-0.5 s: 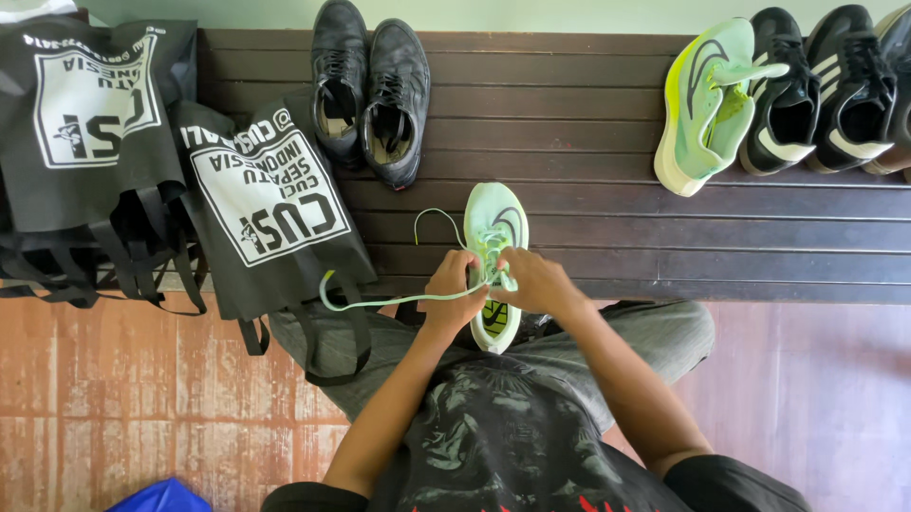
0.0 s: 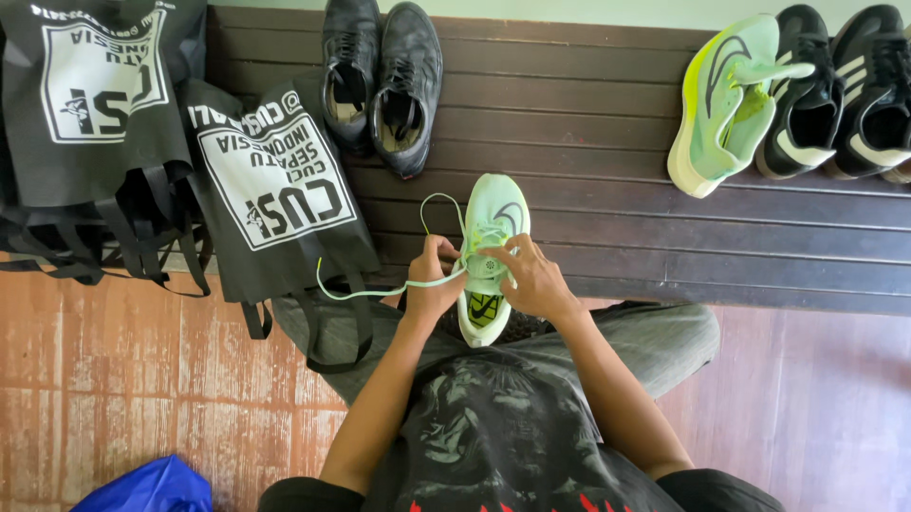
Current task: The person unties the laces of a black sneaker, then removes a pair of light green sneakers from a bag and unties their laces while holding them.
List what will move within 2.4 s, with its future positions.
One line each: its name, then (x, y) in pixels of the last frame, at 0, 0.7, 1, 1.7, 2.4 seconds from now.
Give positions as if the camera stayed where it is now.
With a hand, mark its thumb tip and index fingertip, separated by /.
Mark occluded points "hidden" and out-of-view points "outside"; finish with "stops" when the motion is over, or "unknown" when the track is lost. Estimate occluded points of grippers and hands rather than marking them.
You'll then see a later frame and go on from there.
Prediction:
light green shoelace: (463, 272) (479, 253) (536, 230) (545, 237) (513, 237)
left hand: (464, 269)/(449, 251) (465, 273)/(453, 248) (471, 274)/(463, 246) (477, 273)/(480, 257) (481, 248)/(484, 252)
right hand: (510, 282)/(485, 254) (542, 224)/(541, 222) (615, 180)/(625, 183) (591, 209)/(615, 178) (513, 289)/(516, 259)

